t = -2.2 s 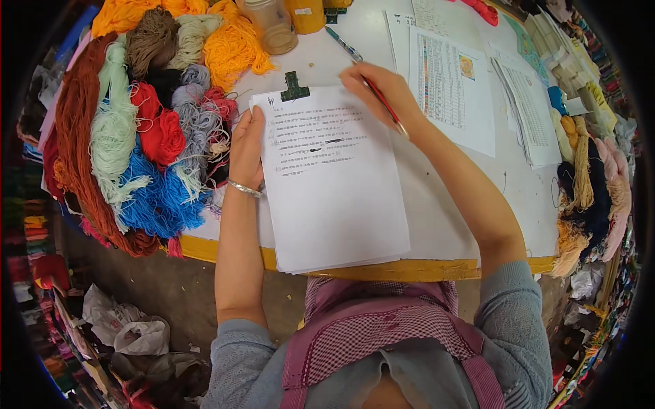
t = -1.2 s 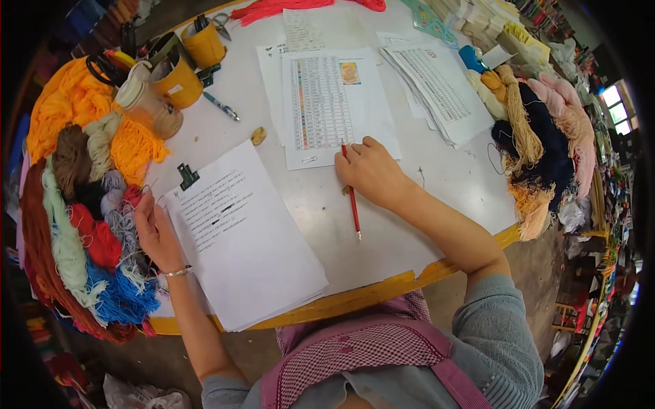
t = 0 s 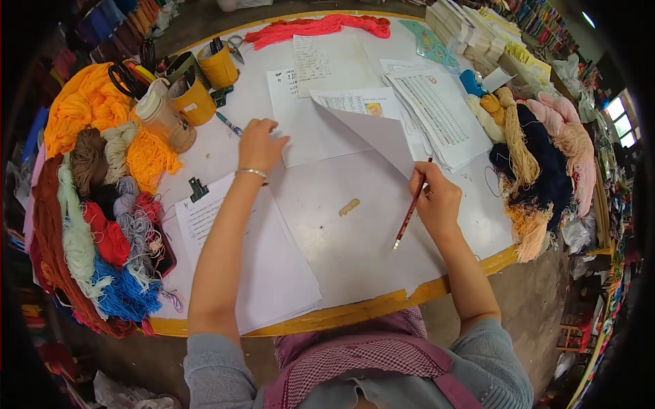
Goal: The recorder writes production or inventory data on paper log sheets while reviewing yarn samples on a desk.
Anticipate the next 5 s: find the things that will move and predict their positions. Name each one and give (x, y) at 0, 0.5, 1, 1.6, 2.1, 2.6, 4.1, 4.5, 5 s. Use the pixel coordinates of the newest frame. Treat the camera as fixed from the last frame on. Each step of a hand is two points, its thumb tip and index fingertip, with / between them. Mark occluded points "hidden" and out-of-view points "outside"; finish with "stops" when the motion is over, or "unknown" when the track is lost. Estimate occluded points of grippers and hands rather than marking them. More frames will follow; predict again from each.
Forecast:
red pencil: (411, 208) (398, 213) (373, 194) (387, 178) (381, 186) (380, 186) (391, 181) (386, 185) (442, 155)
color chart sheets with yellow picture: (368, 123) (360, 133) (370, 121) (380, 113) (367, 119) (369, 119) (369, 120) (366, 126) (382, 128)
white sheet with printed text lines: hidden hidden (301, 106) (336, 179) (338, 189) (338, 188) (339, 189) (278, 207) (306, 162)
handwritten sheet with colorful back: (307, 123) (291, 112) (324, 97) (343, 108) (340, 122) (341, 125) (339, 125) (287, 95) (287, 95)
left hand: (283, 140)/(274, 130) (294, 145)/(282, 149) (338, 136)/(337, 148) (326, 244)/(329, 221) (313, 218)/(283, 197) (311, 217)/(279, 198) (318, 217)/(304, 204) (249, 255)/(247, 253) (266, 210)/(272, 202)
right hand: (416, 178)/(418, 169) (397, 185)/(402, 182) (375, 172)/(370, 157) (383, 150)/(389, 142) (375, 156)/(380, 151) (372, 161)/(379, 151) (380, 157)/(383, 151) (381, 165)/(379, 155) (413, 136)/(388, 146)

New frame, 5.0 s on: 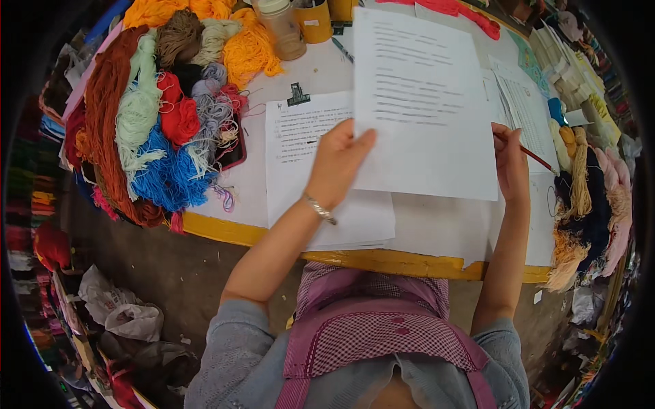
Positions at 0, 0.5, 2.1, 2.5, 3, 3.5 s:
red pencil: (527, 152) (511, 167) (507, 172) (503, 171) (502, 171) (495, 168)
white sheet with printed text lines: (422, 105) (432, 119) (436, 120) (436, 121) (438, 126) (435, 129)
left hand: (372, 133)/(377, 129) (389, 151)/(395, 144) (392, 156)/(391, 161) (392, 155)/(391, 159) (395, 156)/(394, 160) (383, 156)/(387, 156)
right hand: (510, 126)/(485, 127) (482, 141)/(479, 145) (486, 143)/(484, 146) (485, 144)/(485, 144) (487, 147)/(487, 144) (482, 144)/(483, 142)

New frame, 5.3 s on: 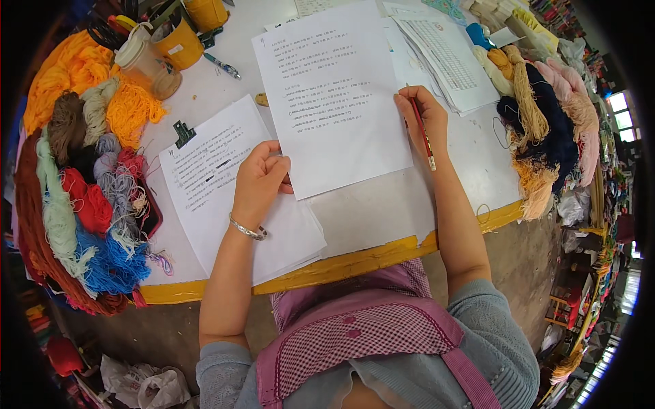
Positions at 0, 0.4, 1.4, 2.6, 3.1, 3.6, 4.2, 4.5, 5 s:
paper stack with green binder clip: (227, 190) (227, 190) (227, 190) (227, 190) (227, 190) (227, 190) (227, 190) (243, 193) (240, 189)
white sheet with printed text lines: (333, 100) (333, 101) (340, 97) (337, 98) (339, 98) (340, 107) stops
left hand: (287, 158)/(290, 151) (288, 158)/(291, 152) (296, 158)/(295, 150) (293, 162)/(294, 149) (295, 162)/(295, 149) (299, 157)/(298, 148) (282, 158)/(279, 147) (187, 188)/(168, 183) (180, 180)/(170, 189)

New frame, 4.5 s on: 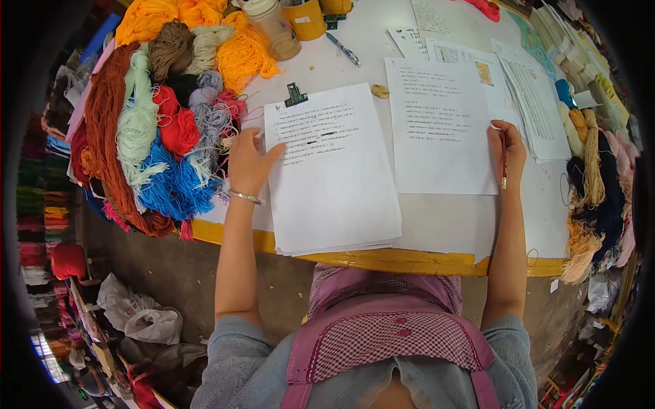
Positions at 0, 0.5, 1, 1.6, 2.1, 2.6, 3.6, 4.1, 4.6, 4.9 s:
paper stack with green binder clip: (332, 169) (327, 166) (298, 139) stops
red pencil: (505, 156) (503, 159) (502, 161) (501, 161) (506, 161) (459, 154) (512, 143) (467, 159) (509, 138) (501, 137)
color chart sheets with yellow picture: (487, 80) (487, 80) (487, 80) (487, 80) (487, 80) (468, 98) (509, 73) (501, 87) (484, 119) (491, 118)
white sheet with printed text lines: (440, 125) (442, 126) (442, 126) (450, 122) (440, 115) (335, 116) (360, 106) (365, 73) stops
teal pen: (343, 49) (343, 49) (343, 49) (350, 51) (386, 39) (386, 39) hidden hidden hidden hidden
left hand: (281, 145)/(262, 134) (275, 136)/(261, 141) (246, 107)/(238, 108) (372, 89)/(380, 85) (387, 103)/(386, 100) (285, 113)/(290, 104) (315, 99)/(313, 92) (421, 109)/(413, 81) (421, 107)/(406, 85) (413, 107)/(405, 82)
right hand: (492, 131)/(493, 126) (491, 132)/(492, 126) (490, 134)/(492, 126) (495, 132)/(497, 126) (487, 128)/(490, 122) (466, 153)/(469, 130) (517, 112)/(521, 114) (480, 138)/(482, 121) (507, 125)/(523, 127) (518, 132)/(520, 133)

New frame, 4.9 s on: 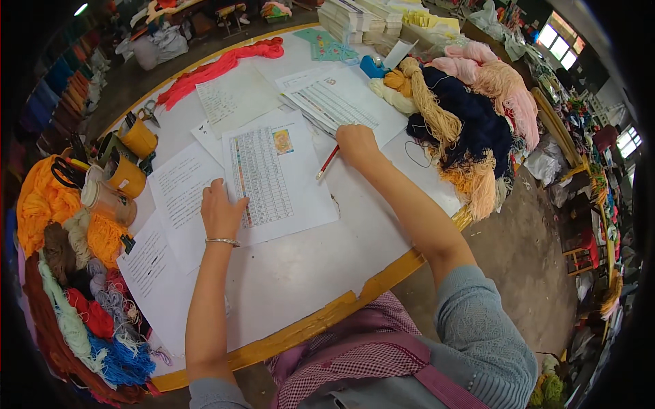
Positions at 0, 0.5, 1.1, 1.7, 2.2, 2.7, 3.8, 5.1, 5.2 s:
red pencil: (331, 160) (361, 140) (410, 136) (379, 164) (383, 155) (355, 167) (362, 222) (389, 322) (392, 320)
color chart sheets with yellow picture: (278, 176) (277, 179) (277, 179) (277, 179) (277, 179) (265, 190) (269, 285) (299, 289) (299, 287)
stack of printed table sheets: (343, 102) (345, 126) (358, 126) (353, 123) (360, 119) (352, 120) (341, 138) stops
left hand: (239, 198)/(220, 184) (263, 192)/(256, 183) (314, 172)/(294, 158) (318, 158)/(312, 157) (286, 166)/(276, 160) (244, 196)/(216, 185) (235, 264)/(218, 248) (309, 346)/(295, 319) (308, 344)/(296, 320)
right hand: (343, 142)/(346, 141) (337, 151)/(343, 158) (382, 126)/(382, 129) (356, 141)/(359, 143) (370, 135)/(372, 129) (355, 144)/(358, 137) (335, 225)/(330, 203) (370, 325)/(365, 312) (368, 322)/(366, 313)

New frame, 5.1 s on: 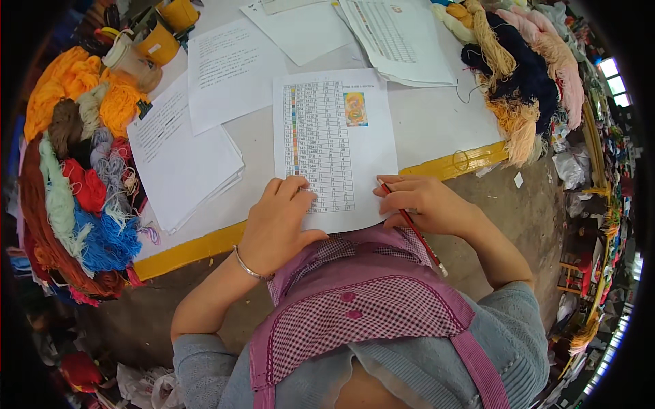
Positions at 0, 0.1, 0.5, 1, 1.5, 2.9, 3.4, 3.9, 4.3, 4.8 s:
red pencil: (412, 227) (416, 225) (424, 212) (423, 215) (422, 216) (415, 182) (398, 160) (405, 127) (296, 49) (242, 68)
color chart sheets with yellow picture: (334, 148) (333, 147) (333, 145) (333, 145) (334, 146) (318, 167) (310, 155) stops
handwritten sheet with colorful back: (305, 31) (305, 31) (305, 31) (305, 31) (305, 31) (305, 31) (305, 31) (305, 31) (307, 21) (283, 26)
left hand: (319, 236)/(312, 198) (318, 234)/(313, 201) (324, 231)/(316, 208) (323, 232)/(322, 208) (325, 223)/(325, 216) (167, 146)/(166, 141) (213, 108)/(197, 97) (206, 86)/(203, 94) (205, 88)/(204, 94) (227, 63)/(224, 73)
right hand: (391, 226)/(390, 209) (390, 222)/(390, 210) (390, 208)/(393, 204) (393, 212)/(393, 208) (393, 216)/(392, 203) (400, 186)/(378, 208) (388, 173)/(377, 176) (391, 148)/(389, 143) (318, 59)/(323, 56) (275, 63)/(272, 59)

